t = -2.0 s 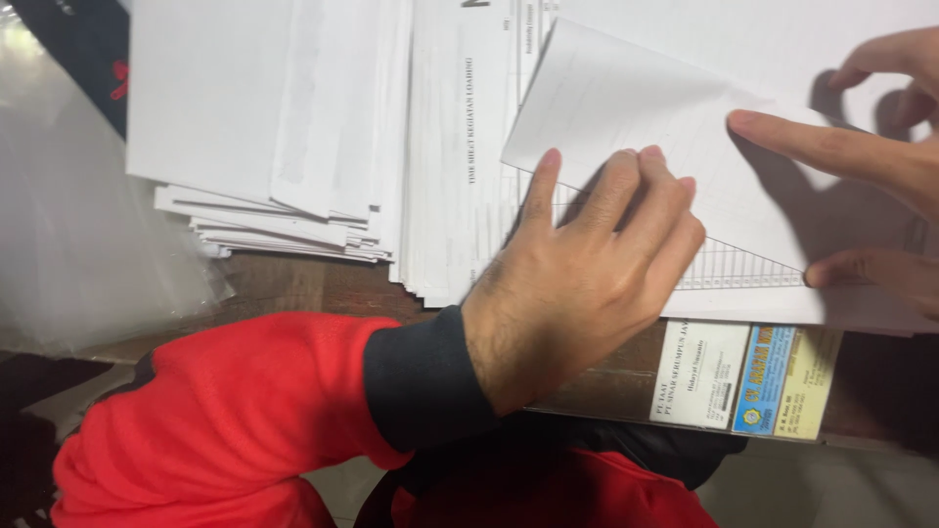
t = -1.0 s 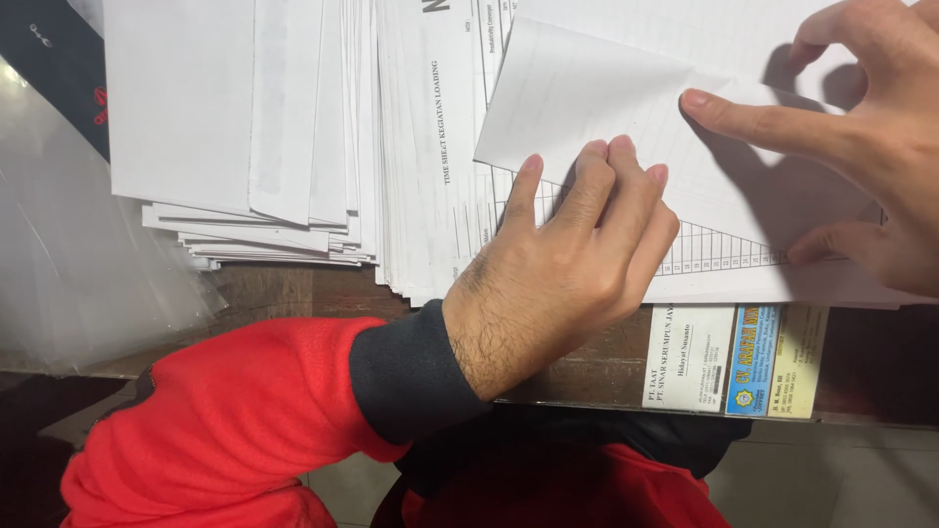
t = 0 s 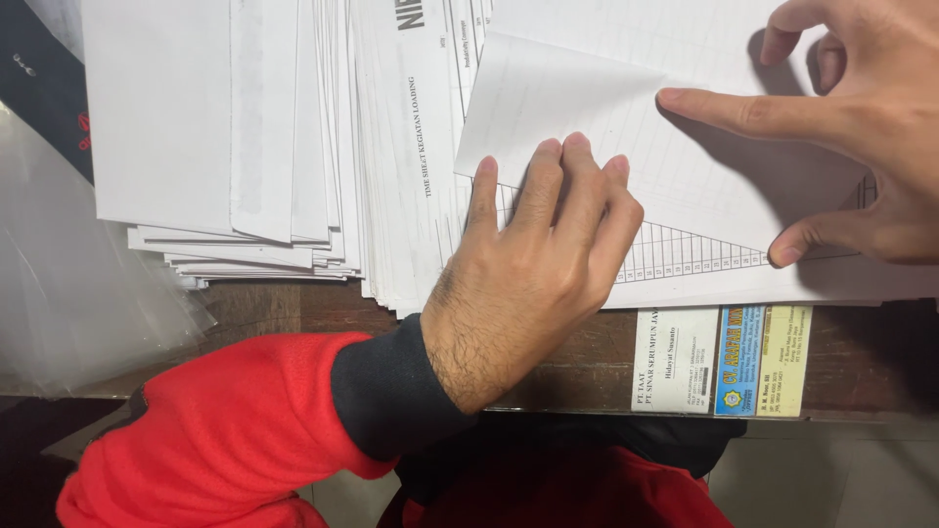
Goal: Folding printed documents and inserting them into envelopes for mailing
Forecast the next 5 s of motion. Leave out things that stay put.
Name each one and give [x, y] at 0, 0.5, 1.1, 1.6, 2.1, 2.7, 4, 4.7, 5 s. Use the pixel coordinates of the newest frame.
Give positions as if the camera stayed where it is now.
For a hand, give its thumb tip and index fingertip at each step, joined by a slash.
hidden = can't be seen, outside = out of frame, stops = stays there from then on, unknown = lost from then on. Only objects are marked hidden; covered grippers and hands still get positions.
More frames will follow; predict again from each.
printed white form sheet: [663, 106] [665, 108] [647, 90] [643, 86] [683, 85] [659, 77] [679, 96] [687, 75] [697, 69]
left hand: [617, 179]/[597, 184] [604, 197]/[611, 147] [632, 256]/[600, 155] [554, 177]/[589, 131] [565, 188]/[602, 108] [479, 165]/[536, 63] [500, 199]/[550, 57] [545, 128]/[540, 146] [579, 152]/[569, 158]
right hand: [757, 280]/[679, 97] [764, 269]/[688, 118] [768, 260]/[690, 107] [771, 259]/[649, 91] [776, 258]/[726, 115] [764, 164]/[591, 56] [812, 229]/[840, 113] [869, 174]/[873, 118] [914, 169]/[884, 101]

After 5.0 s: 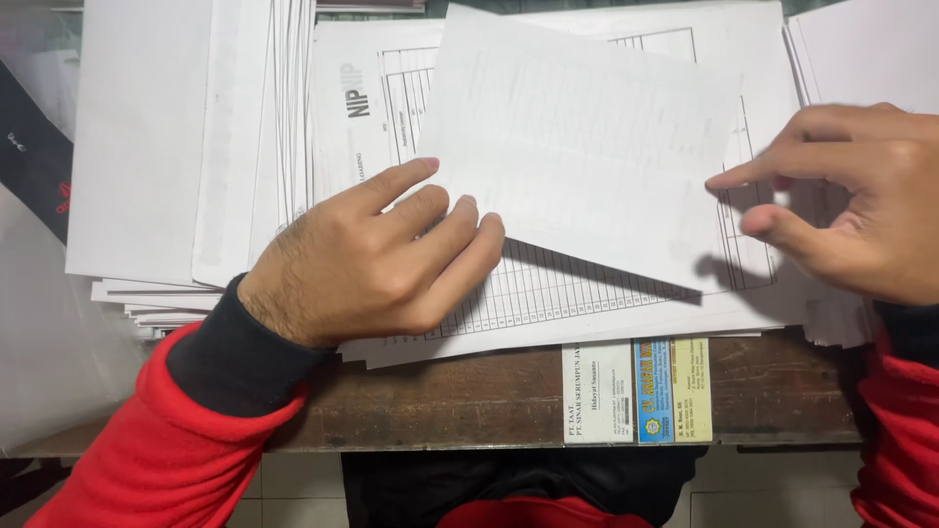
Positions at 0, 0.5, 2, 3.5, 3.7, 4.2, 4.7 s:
printed white form sheet: [575, 154] [685, 147] [641, 301] [633, 282] [639, 291] [633, 302] [637, 294]
left hand: [484, 216]/[478, 220] [498, 250]/[477, 157] [541, 297]/[587, 211] [538, 265]/[571, 209] [536, 266]/[580, 200] [584, 331]/[618, 241] [565, 315]/[630, 199]
right hand: [744, 226]/[726, 176] [815, 191]/[842, 125] [774, 318]/[743, 273] [733, 351]/[692, 325] [754, 354]/[716, 332] [721, 228]/[707, 222] [682, 246]/[716, 149]

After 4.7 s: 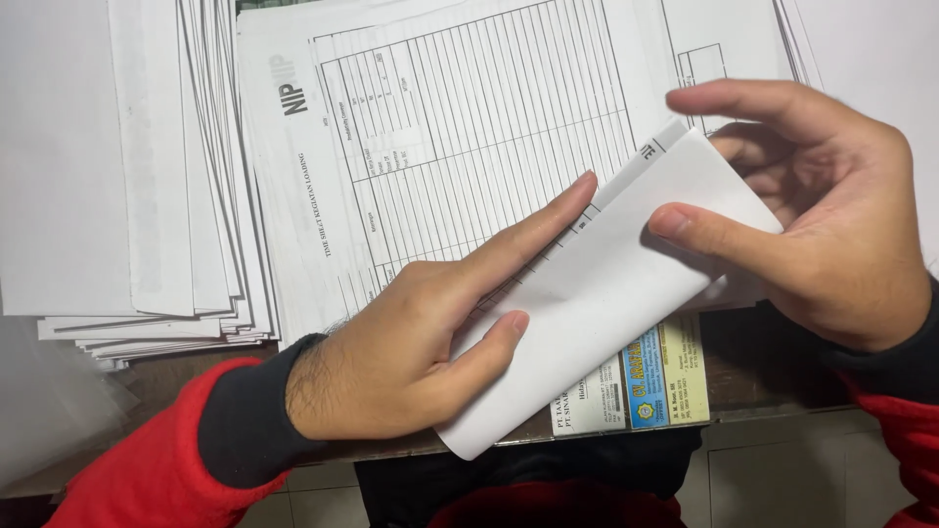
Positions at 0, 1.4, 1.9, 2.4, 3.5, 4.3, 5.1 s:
printed white form sheet: [602, 286] [592, 299] [558, 175] [573, 182] [564, 204] [548, 210] [532, 232]
left hand: [519, 320]/[577, 184] [525, 311]/[594, 204] [426, 196]/[440, 145] [416, 192]/[429, 147] [393, 197]/[447, 160] [419, 236]/[455, 226] [424, 266]/[462, 231]
right hand: [651, 225]/[680, 112] [670, 196]/[688, 182] unknown

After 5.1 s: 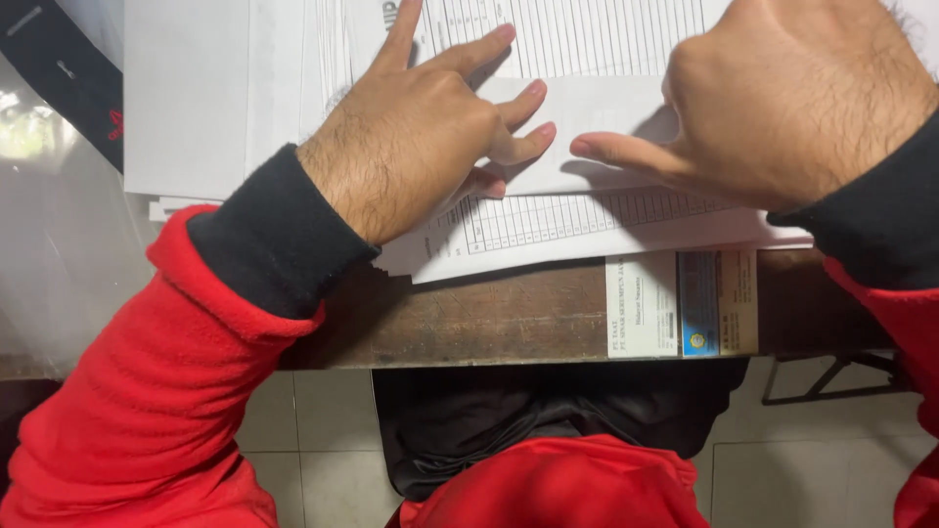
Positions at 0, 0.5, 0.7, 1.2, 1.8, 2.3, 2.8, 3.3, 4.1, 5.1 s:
printed white form sheet: [609, 135] [596, 131] [582, 130] [595, 123] [592, 124] [619, 122] [580, 110] [606, 106] [643, 115] [649, 118]
left hand: [502, 166]/[540, 134] [495, 166]/[527, 129] [502, 144]/[503, 128] [524, 115]/[533, 68] [477, 165]/[523, 122] [485, 167]/[534, 115] [498, 158]/[528, 95] [495, 161]/[537, 96] [514, 163]/[566, 113] [516, 161]/[561, 115]
right hand: [585, 150]/[759, 130] [556, 180]/[658, 95] [561, 169]/[640, 85] [551, 169]/[628, 79] [602, 172]/[649, 64] [655, 169]/[658, 107] [609, 176]/[592, 109] [647, 211]/[641, 111] [748, 127]/[736, 90] [756, 107]/[763, 62]

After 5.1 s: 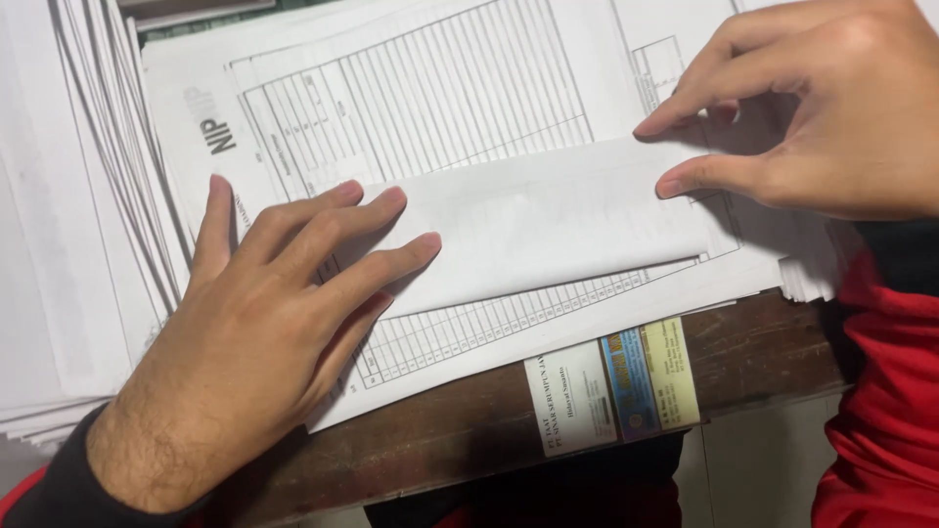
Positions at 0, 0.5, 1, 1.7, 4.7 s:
printed white form sheet: [528, 227] [495, 238] [482, 280] [479, 287] [523, 357]
left hand: [384, 305]/[423, 248] [381, 310]/[417, 252] [386, 320]/[393, 285] [387, 327]/[395, 287] [443, 356]/[458, 339]
right hand: [647, 190]/[645, 139] [555, 242]/[542, 172] [409, 312]/[492, 279] [406, 332]/[493, 258] unknown

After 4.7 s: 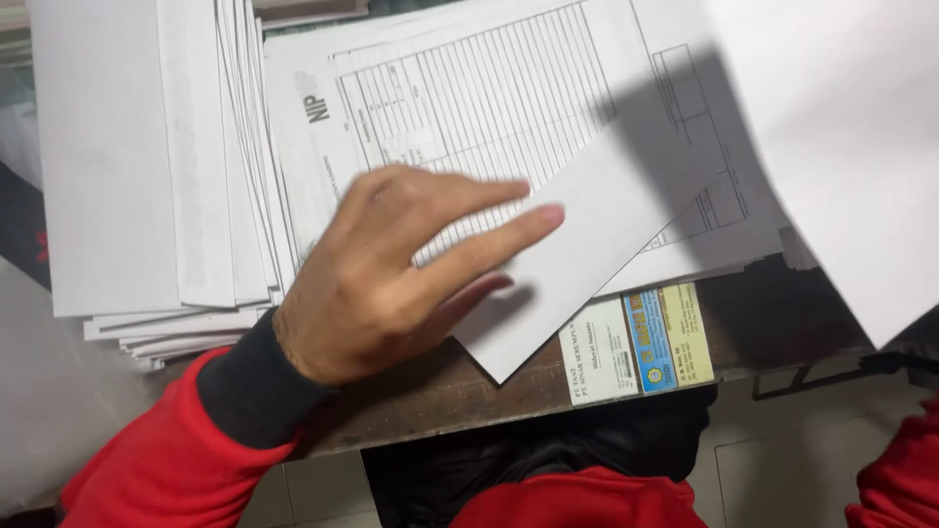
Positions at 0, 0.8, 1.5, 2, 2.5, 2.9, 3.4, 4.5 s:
white envelope with blue-printed seal strip: hidden [479, 206] [508, 173] [498, 169] [511, 212] [485, 284] [475, 294] [438, 259]
left hand: [518, 254]/[542, 218] [427, 234]/[389, 93] [445, 241]/[347, 88] [524, 276]/[372, 87] [512, 291]/[536, 197] [569, 346]/[543, 270] [543, 347]/[512, 288] [519, 283]/[485, 246]

